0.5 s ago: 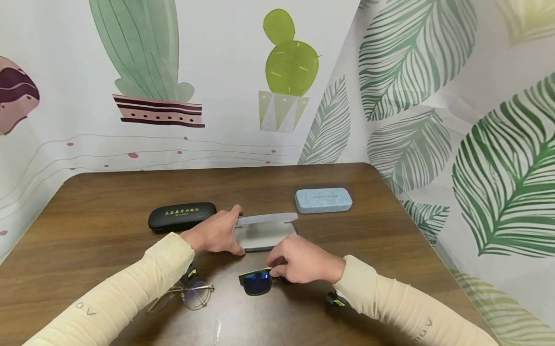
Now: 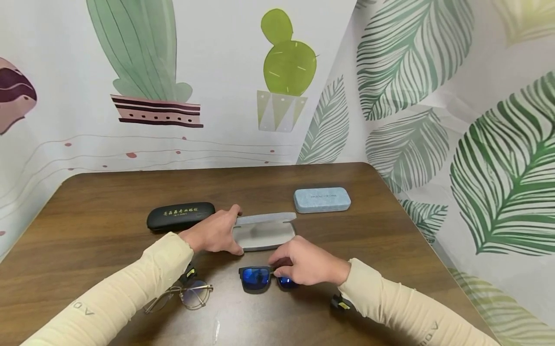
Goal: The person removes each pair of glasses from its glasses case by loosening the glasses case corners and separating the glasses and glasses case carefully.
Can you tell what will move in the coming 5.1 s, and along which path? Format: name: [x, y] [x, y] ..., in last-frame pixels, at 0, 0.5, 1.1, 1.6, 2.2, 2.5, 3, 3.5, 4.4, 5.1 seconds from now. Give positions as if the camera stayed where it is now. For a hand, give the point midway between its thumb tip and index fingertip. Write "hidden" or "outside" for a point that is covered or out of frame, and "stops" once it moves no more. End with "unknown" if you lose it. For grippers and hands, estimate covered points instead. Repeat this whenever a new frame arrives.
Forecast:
gray glasses case: [265, 233] [264, 232] [264, 232] [264, 233] [263, 233] [263, 234] [263, 233] [265, 234] [266, 223] [258, 201]
left hand: [244, 233] [244, 234] [244, 233] [244, 234] [244, 236] [243, 236] [243, 236] [245, 241] [245, 226] [239, 203]
right hand: [273, 273] [266, 269] [286, 213] [283, 220] [284, 222] [284, 224] [284, 228] [285, 233] [286, 223] [279, 200]

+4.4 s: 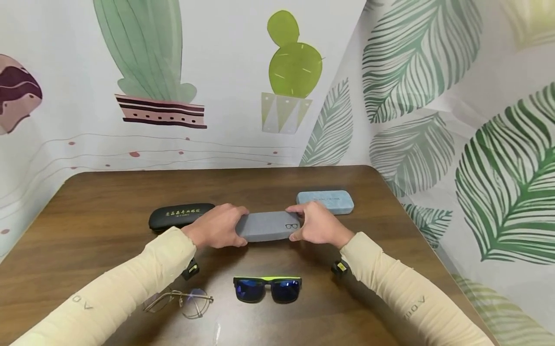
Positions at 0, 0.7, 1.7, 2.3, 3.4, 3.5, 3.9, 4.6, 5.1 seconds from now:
gray glasses case: [269, 226] [260, 202] [260, 207] [267, 206] [262, 206] stops
left hand: [248, 228] [241, 205] [238, 210] [251, 205] [301, 205] [303, 205] [310, 205] stops
right hand: [289, 226] [282, 202] [277, 205] [282, 200] [334, 194] [336, 198] [338, 202] [341, 203] [346, 203]

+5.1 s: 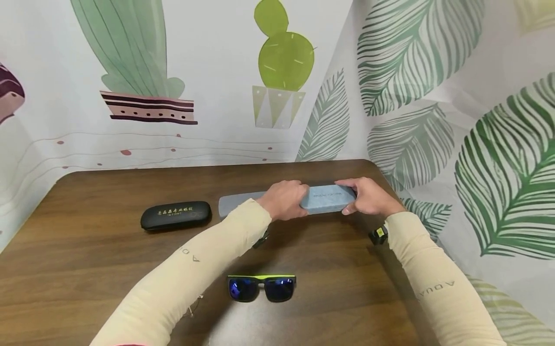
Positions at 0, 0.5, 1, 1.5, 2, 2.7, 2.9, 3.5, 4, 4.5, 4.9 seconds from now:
light blue glasses case: [329, 198] [328, 211] [328, 225] [327, 231] [327, 230] [326, 229] [326, 230] [327, 229] [325, 228] stops
left hand: [308, 204] [310, 214] [309, 228] [307, 234] stops
right hand: [342, 199] [343, 210] [342, 223] [339, 228] [340, 228] [340, 223] [339, 221] [339, 216] [345, 209] [341, 228] [325, 233]

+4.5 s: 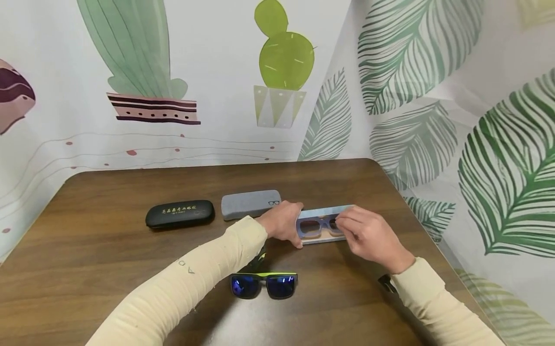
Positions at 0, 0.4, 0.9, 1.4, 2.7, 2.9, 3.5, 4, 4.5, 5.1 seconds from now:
lavender-blue square-framed sunglasses: [323, 226] [322, 227] [322, 228] [323, 229] [334, 229] [336, 230] [343, 236] [345, 242] [339, 257] [339, 265]
right hand: [342, 226] [326, 232] [328, 231] [330, 232] [338, 227] [340, 228] [349, 231] [354, 240] [347, 256] [345, 262]

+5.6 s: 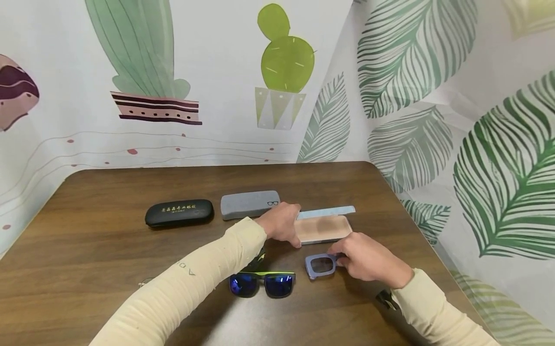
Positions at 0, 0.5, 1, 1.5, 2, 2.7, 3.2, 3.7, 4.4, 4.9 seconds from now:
right hand: [339, 261] [337, 259] [337, 260] [340, 231] [346, 206] [345, 212] [345, 213] [346, 215] [346, 216] [344, 220]

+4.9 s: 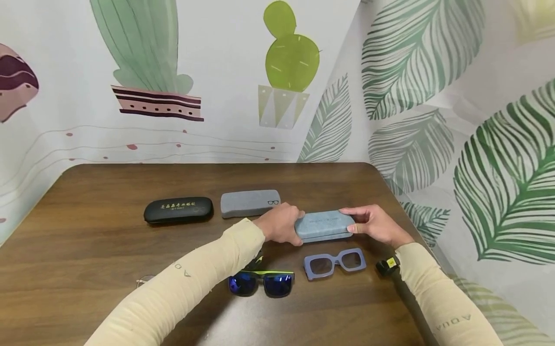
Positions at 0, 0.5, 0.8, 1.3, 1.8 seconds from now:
light blue glasses case: [324, 226] [324, 227] [325, 228] [325, 212] [319, 201]
left hand: [305, 230] [307, 233] [305, 234] [304, 219] [303, 204]
right hand: [345, 220] [345, 224] [343, 226] [344, 211] [338, 199]

